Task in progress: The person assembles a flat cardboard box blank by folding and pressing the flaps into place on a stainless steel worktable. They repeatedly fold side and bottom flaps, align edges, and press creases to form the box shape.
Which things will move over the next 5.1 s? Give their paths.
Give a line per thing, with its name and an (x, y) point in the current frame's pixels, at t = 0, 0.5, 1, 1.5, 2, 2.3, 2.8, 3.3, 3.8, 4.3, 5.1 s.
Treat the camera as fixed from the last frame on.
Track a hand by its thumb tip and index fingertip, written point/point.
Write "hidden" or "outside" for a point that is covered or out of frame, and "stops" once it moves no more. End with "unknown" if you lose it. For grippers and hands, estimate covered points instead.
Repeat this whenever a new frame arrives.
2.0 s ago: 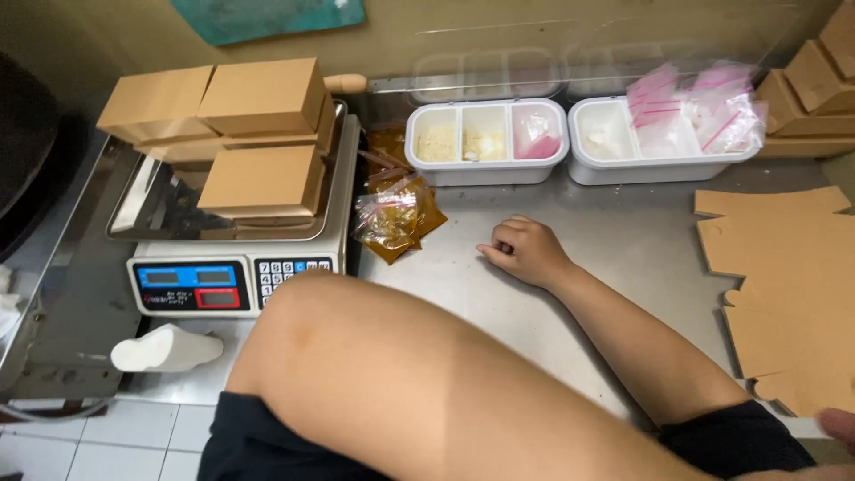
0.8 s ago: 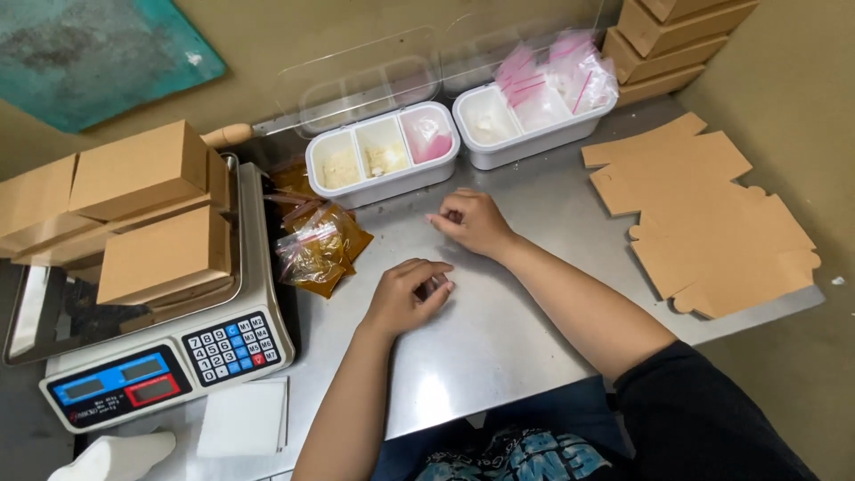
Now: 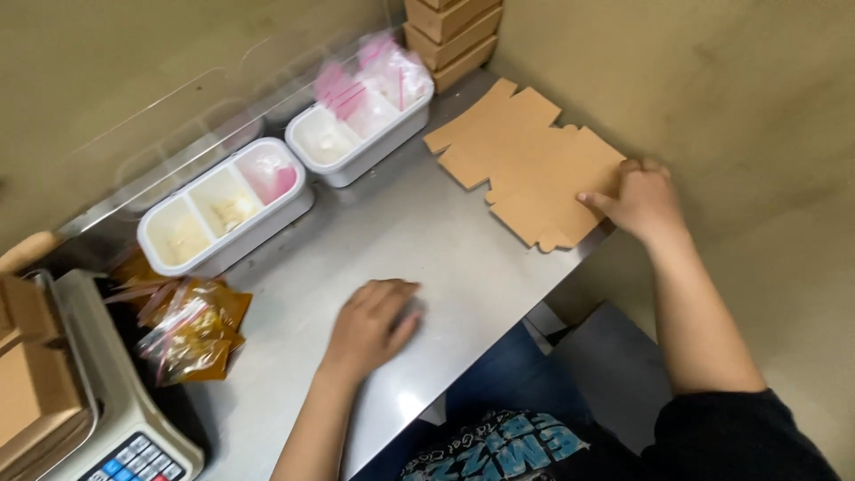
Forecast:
flat brown cardboard box blank: (532, 166) (532, 166) (529, 155) (527, 155) (526, 155) (527, 156) (527, 156) (530, 154) (531, 149) (526, 143) (530, 131)
left hand: (418, 313)/(418, 290) (561, 260)/(563, 226) (551, 234)/(554, 231) (549, 231)/(549, 233) (548, 228)/(547, 235) (548, 227)/(546, 236) (548, 225)/(547, 235) (577, 240)/(559, 223) (580, 216)/(562, 217) (570, 202)/(553, 214) (571, 222)/(559, 185)
right hand: (580, 196)/(620, 173) (584, 190)/(622, 174) (590, 191)/(620, 178) (603, 190)/(624, 180) (611, 190)/(627, 175) (618, 186)/(631, 168) (618, 199)/(632, 178) (615, 181)/(631, 171) (604, 185)/(622, 175) (595, 188)/(617, 169) (582, 147)/(574, 132)

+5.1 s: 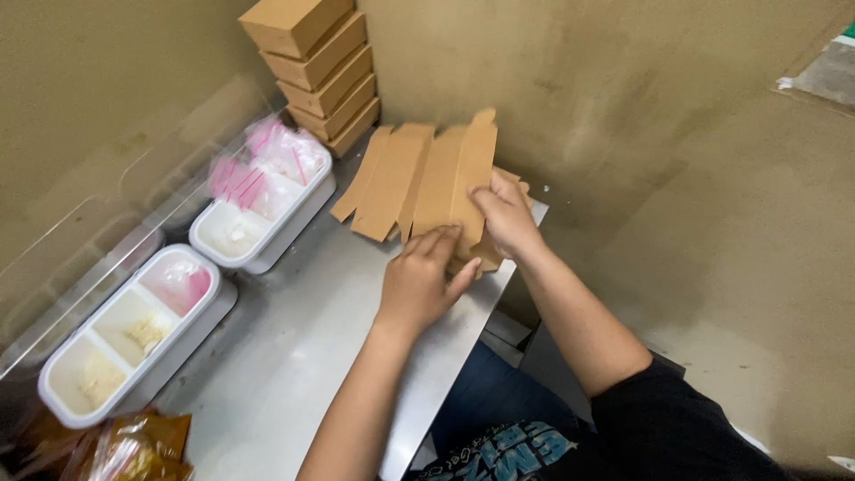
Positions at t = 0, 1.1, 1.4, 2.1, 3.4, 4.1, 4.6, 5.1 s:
flat brown cardboard box blank: (421, 183) (283, 386) (283, 380) (284, 372) (287, 379) (287, 378) (275, 381) (272, 375)
left hand: (476, 259)/(456, 228) (338, 467)/(330, 454) (333, 452)/(326, 446) (317, 445)/(303, 428) (316, 479)/(309, 453) (324, 476)/(312, 453) (316, 477)/(299, 455) (312, 469)/(292, 449)
right hand: (471, 185)/(461, 174) (352, 442)/(347, 439) (357, 405)/(355, 405) (352, 396)/(340, 379) (373, 381)/(368, 352) (385, 421)/(378, 397) (342, 476)/(329, 461) (351, 446)/(337, 424)

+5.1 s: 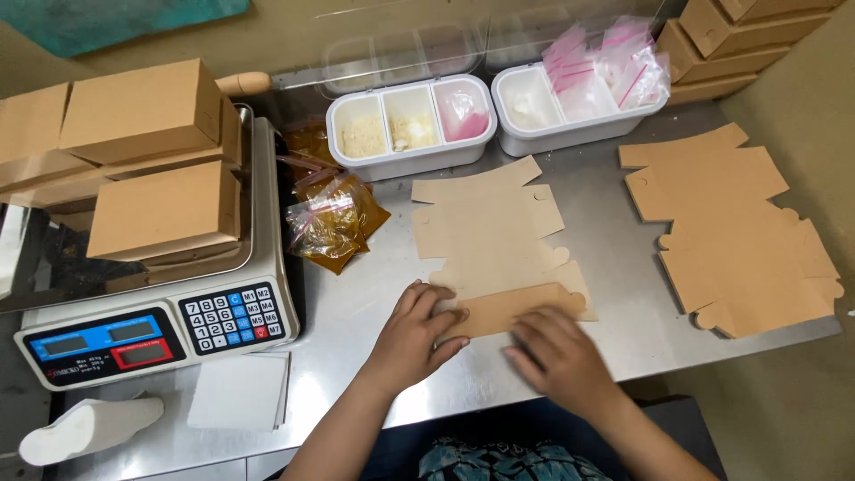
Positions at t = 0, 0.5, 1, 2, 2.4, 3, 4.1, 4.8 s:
left hand: (469, 341)/(466, 313) (467, 340)/(464, 315) (469, 340)/(468, 314) (480, 328)/(476, 323) (455, 264)/(444, 224) (463, 301)/(463, 287) stops
right hand: (505, 354)/(510, 328) (551, 327)/(554, 320) (506, 342)/(505, 333) (561, 306)/(559, 306) (537, 229)/(537, 210) (527, 238)/(522, 209) (480, 320)/(486, 298) (473, 326)/(475, 299)

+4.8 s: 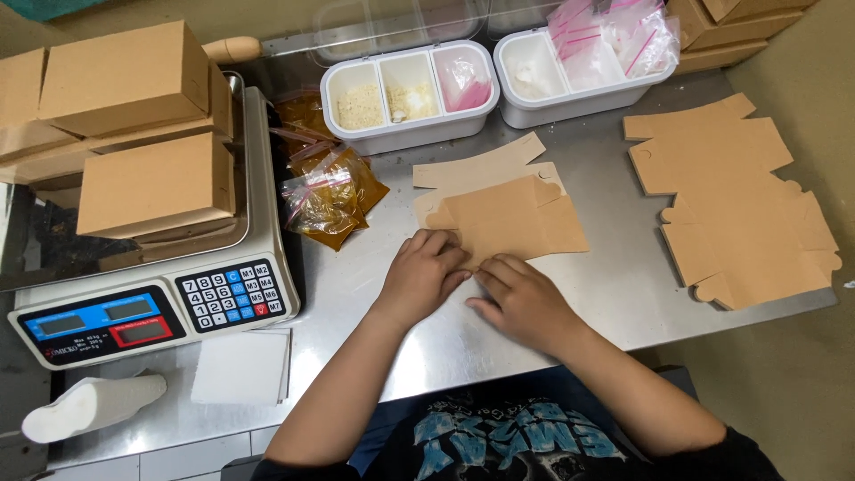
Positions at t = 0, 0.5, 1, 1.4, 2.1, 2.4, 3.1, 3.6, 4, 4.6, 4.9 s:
flat brown cardboard box blank: (497, 210) (498, 210) (497, 208) (499, 209) (494, 217) (488, 217) (506, 253) (515, 249) (517, 241) (519, 255) (517, 258)
left hand: (466, 276)/(463, 262) (467, 276)/(464, 262) (467, 276)/(464, 262) (468, 276)/(465, 262) (475, 275)/(452, 219) (474, 281)/(445, 211) (454, 226)/(436, 191) (470, 198)/(439, 163) (461, 168)/(454, 164) (477, 282)/(490, 260) (475, 295)/(487, 268)
right hand: (476, 301)/(478, 274) (503, 289)/(510, 266) (537, 276)/(544, 259) (478, 306)/(479, 277) (535, 270)/(529, 184) (529, 268)/(506, 175) (565, 353)/(545, 325) (535, 355)/(510, 296) (520, 349)/(505, 285) (521, 343)/(514, 286) (536, 358)/(526, 307)

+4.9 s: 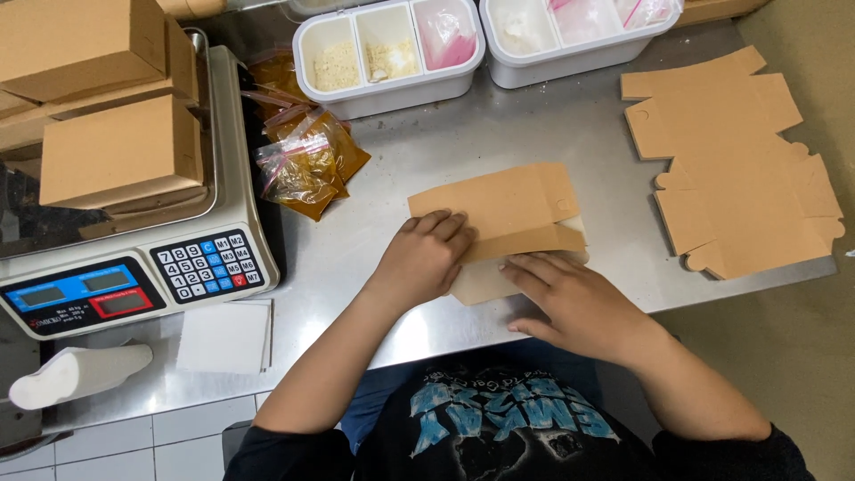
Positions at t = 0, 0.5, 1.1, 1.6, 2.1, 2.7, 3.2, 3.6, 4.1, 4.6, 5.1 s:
left hand: (455, 264)/(469, 235) (466, 279)/(462, 244) (461, 269)/(468, 240) (458, 270)/(462, 246) (460, 270)/(463, 244) (460, 267)/(465, 241) (460, 269)/(464, 242) stops
right hand: (513, 326)/(506, 275) (462, 230)/(449, 203) (527, 211)/(530, 179) (475, 225)/(456, 197) (480, 224)/(466, 196) (541, 207)/(536, 174) (500, 220)/(476, 184) (508, 217)/(493, 180) (525, 216)/(503, 181) (485, 222)/(464, 184) (550, 215)/(542, 174)

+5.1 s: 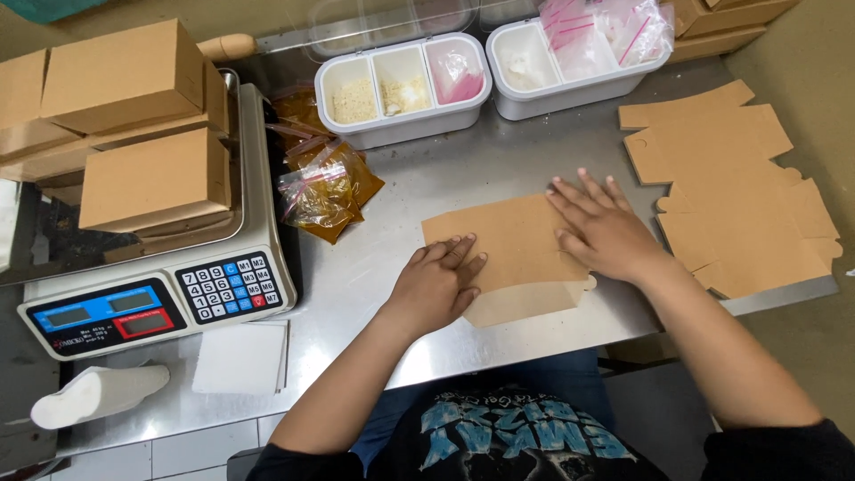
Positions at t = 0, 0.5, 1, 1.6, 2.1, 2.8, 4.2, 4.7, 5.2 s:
flat brown cardboard box blank: (508, 254) (510, 258) (509, 253) (514, 280) (511, 271) stops
left hand: (475, 293)/(480, 262) (479, 301)/(482, 260) (477, 300)/(482, 261) (444, 210)/(453, 204) (443, 216)/(446, 200) (448, 229)/(446, 212) (448, 232)/(449, 208) stops
right hand: (557, 237)/(548, 199) (562, 294)/(549, 209) (558, 262)/(554, 255) (543, 176)/(538, 178) (528, 185)/(528, 184) (458, 218)/(456, 200) (501, 208)/(492, 188) (520, 200)/(516, 180) (457, 217)/(447, 199)

